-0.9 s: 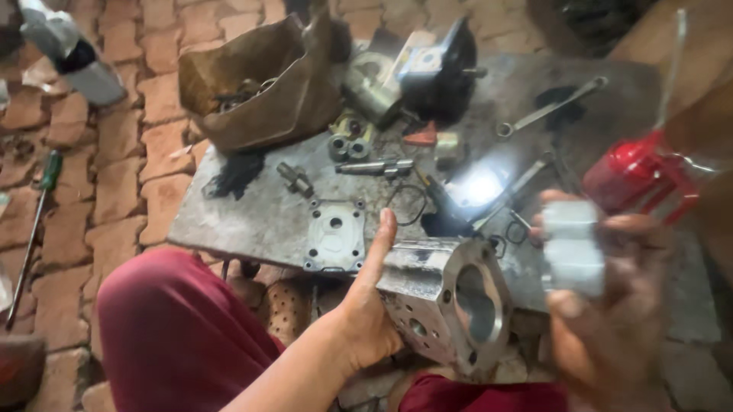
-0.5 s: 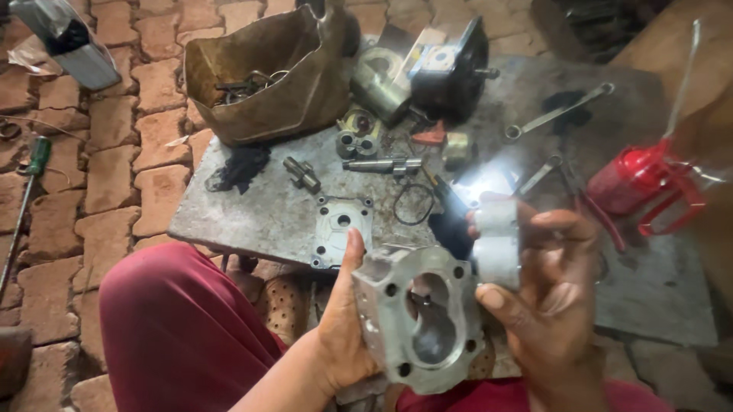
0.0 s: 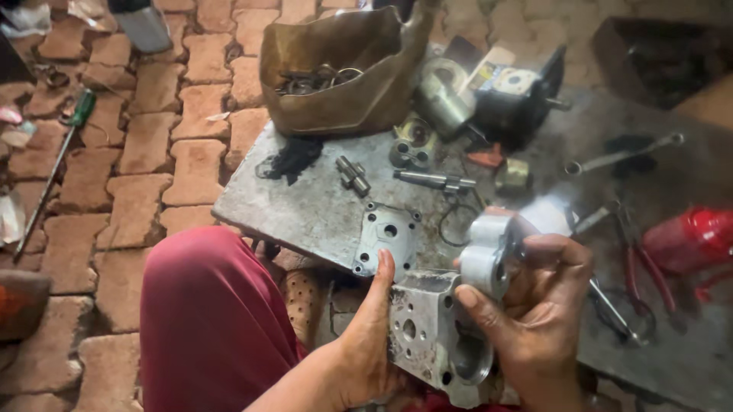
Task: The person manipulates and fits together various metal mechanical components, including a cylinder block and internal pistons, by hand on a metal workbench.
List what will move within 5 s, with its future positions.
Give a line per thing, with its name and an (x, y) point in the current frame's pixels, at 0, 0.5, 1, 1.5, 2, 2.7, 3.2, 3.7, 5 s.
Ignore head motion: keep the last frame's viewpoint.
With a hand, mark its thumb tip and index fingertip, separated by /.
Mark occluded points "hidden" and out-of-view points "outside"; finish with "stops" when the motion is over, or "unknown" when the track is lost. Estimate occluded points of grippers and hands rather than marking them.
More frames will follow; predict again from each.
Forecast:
metal pump housing block with figure-eight bore: (439, 335) (413, 278) (431, 292) (425, 304) (426, 307) (421, 302) (416, 303) (442, 287) (447, 280)
pair of silver cylindrical bushings: (490, 255) (480, 209) (548, 240) (528, 251) (517, 263) (504, 270) (489, 292) (525, 301) (615, 313)
left hand: (379, 253)/(465, 292) (378, 274)/(423, 264) (435, 334)/(390, 261) (422, 339)/(402, 271) (420, 338)/(402, 279) (423, 347)/(395, 271) (428, 343)/(388, 266) (451, 333)/(401, 243) (455, 315)/(412, 254)
right hand: (466, 294)/(532, 242) (465, 237)/(510, 199) (533, 273)/(551, 216) (522, 289)/(556, 226) (506, 293)/(551, 232) (479, 304)/(536, 237) (460, 319)/(518, 267) (493, 326)/(559, 282) (583, 334)/(643, 293)

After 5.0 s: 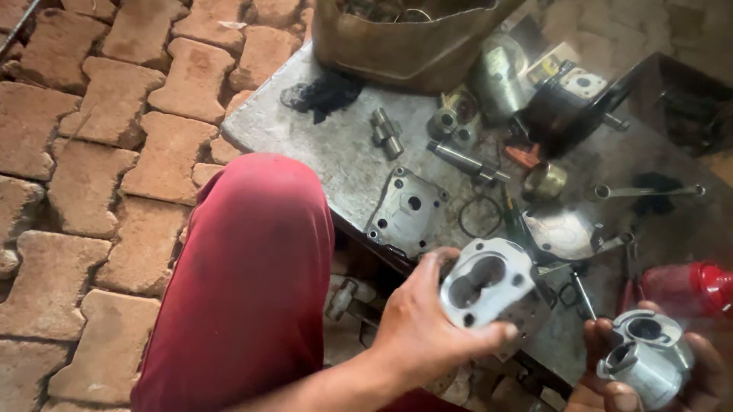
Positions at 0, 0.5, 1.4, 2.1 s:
metal pump housing block with figure-eight bore: (494, 292) (511, 301) (511, 301) (496, 289)
pair of silver cylindrical bushings: (646, 357) (600, 343) (581, 346) (630, 358)
left hand: (501, 330)/(453, 254) (514, 340)/(491, 258) (513, 364)/(480, 252) (506, 331)/(457, 258)
right hand: (609, 370)/(680, 345) (577, 368)/(647, 332) (576, 382)/(612, 327) (596, 375)/(663, 347)

